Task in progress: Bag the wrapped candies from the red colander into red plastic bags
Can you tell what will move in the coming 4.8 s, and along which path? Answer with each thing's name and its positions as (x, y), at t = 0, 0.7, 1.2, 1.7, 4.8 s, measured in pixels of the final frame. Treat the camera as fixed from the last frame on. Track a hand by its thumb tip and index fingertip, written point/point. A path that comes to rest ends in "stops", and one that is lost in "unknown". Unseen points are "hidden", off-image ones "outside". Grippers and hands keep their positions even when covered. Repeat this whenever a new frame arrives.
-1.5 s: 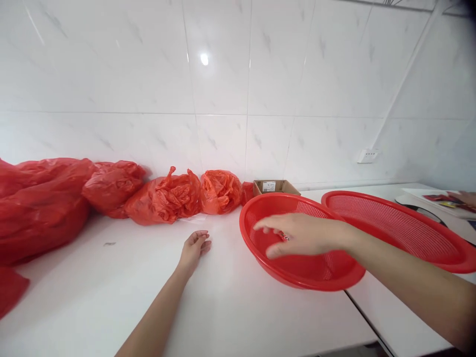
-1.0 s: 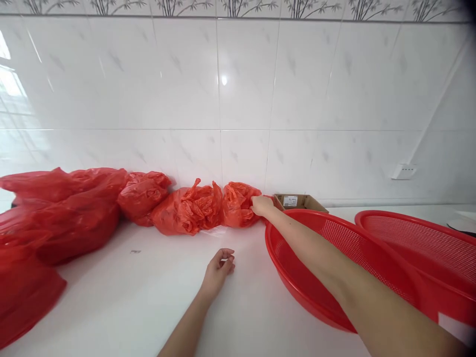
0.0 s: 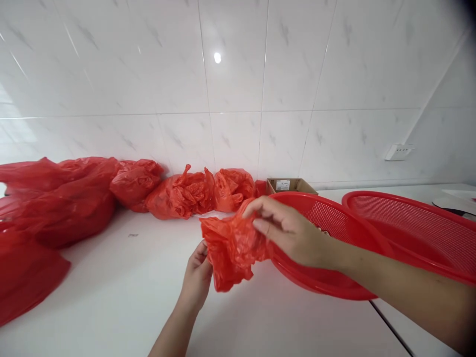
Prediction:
thin red plastic bag: (234, 246) (240, 289) (227, 290) (233, 291) hidden
small red-orange wrapped candy: (309, 232) (309, 232) (309, 232) (309, 232) (297, 229)
left hand: (218, 248)/(218, 242) (220, 302)/(216, 269) (186, 301)/(191, 290) (212, 292)/(177, 269) unknown
right hand: (257, 222)/(247, 222) outside (260, 299)/(254, 289) (231, 328)/(220, 299) (302, 239)/(296, 234)

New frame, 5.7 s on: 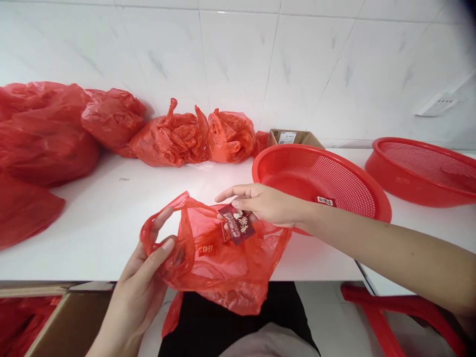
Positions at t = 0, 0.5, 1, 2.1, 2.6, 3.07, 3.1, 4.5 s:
thin red plastic bag: (219, 256) (216, 260) (220, 260) (217, 264) (203, 222) (198, 204) (198, 208) (185, 245)
dark maroon candy packet: (238, 223) (213, 281) (213, 281) (213, 281) hidden hidden hidden hidden
red candy packet with white label: (325, 201) (321, 202) (316, 202) (221, 259) hidden hidden hidden hidden
left hand: (178, 241)/(170, 211) (170, 244)/(166, 218) (184, 242)/(177, 213) (157, 255)/(159, 231) unknown
right hand: (233, 206)/(215, 203) (267, 185)/(255, 174) (303, 203)/(308, 200) (297, 260)/(275, 233) (321, 147)/(299, 150) (292, 127)/(276, 132) (290, 127)/(275, 133) (217, 213)/(206, 198)

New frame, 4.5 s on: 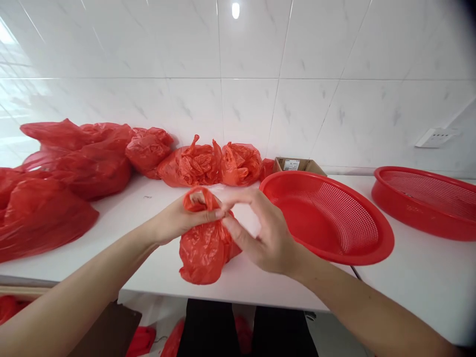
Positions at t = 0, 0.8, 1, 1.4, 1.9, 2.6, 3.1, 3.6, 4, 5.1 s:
thin red plastic bag: (206, 243) (214, 249) (208, 248) (208, 243) (212, 250) (216, 245) (218, 245) (212, 243) (224, 243) (219, 244)
left hand: (226, 212)/(222, 219) (204, 226)/(214, 223) (180, 238)/(187, 242) (173, 230)/(176, 226) (196, 243)/(202, 240) (193, 241)/(200, 238) (195, 239)/(203, 231) (181, 235)/(188, 243) (203, 223)/(207, 214) (215, 230)/(219, 230)
right hand: (230, 220)/(224, 208) (229, 215)/(226, 222) (236, 215)/(234, 221) (240, 214)/(234, 217) (229, 219)/(227, 224) (232, 220)/(232, 221) (234, 217)/(232, 218) (240, 211)/(237, 211) (236, 212)/(235, 214) (230, 228)/(225, 224)

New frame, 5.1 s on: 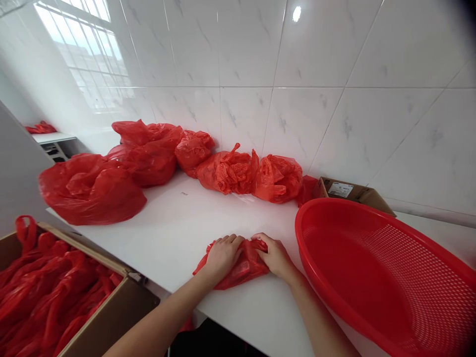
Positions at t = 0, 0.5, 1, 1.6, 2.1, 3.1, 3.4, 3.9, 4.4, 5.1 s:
red plastic colander: outside outside outside outside outside outside outside (451, 280) (461, 286) (461, 286)
red plastic colander: (387, 278) (387, 278) (387, 278) (387, 278) (387, 278) outside outside stops
thin red plastic bag: (242, 264) (242, 266) (189, 197) (177, 190) stops
left hand: (240, 246)/(243, 246) (240, 248)/(245, 249) (190, 186)/(190, 185) (252, 231)/(255, 227) (285, 250)/(282, 242) (459, 326)/(433, 282) (363, 298)/(362, 288) (284, 235)/(284, 237) (281, 236)/(281, 237) (268, 223)/(270, 207)
right hand: (256, 249)/(252, 242) (257, 246)/(252, 248) (253, 241)/(254, 249) (242, 264)/(237, 263) outside outside outside (384, 299)/(380, 273) (288, 188)/(290, 180) (268, 224)/(268, 214)

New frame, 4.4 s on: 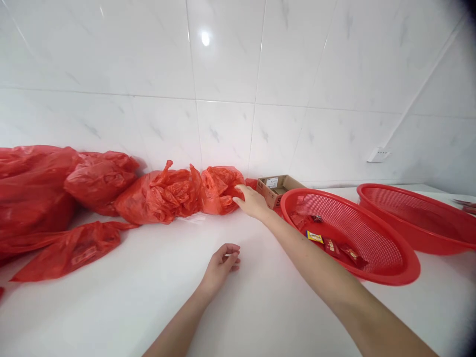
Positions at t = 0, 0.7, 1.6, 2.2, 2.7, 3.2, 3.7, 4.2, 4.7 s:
thin red plastic bag: hidden (225, 223) (251, 249) (258, 254) (277, 279) (258, 286) (245, 301) (261, 316) (254, 291)
left hand: (240, 251)/(240, 252) (225, 243)/(223, 225) (227, 209)/(230, 207) (257, 264)/(252, 249) (237, 289)/(244, 278) (273, 326)/(261, 340) (197, 274)/(199, 280) (218, 286)/(218, 288) (208, 293)/(214, 281)
right hand: (235, 199)/(235, 189) (226, 242)/(223, 232) (283, 331)/(269, 330) (281, 319)/(271, 320) outside (277, 304)/(270, 308) (291, 296)/(288, 304) (256, 329)/(254, 320) unknown

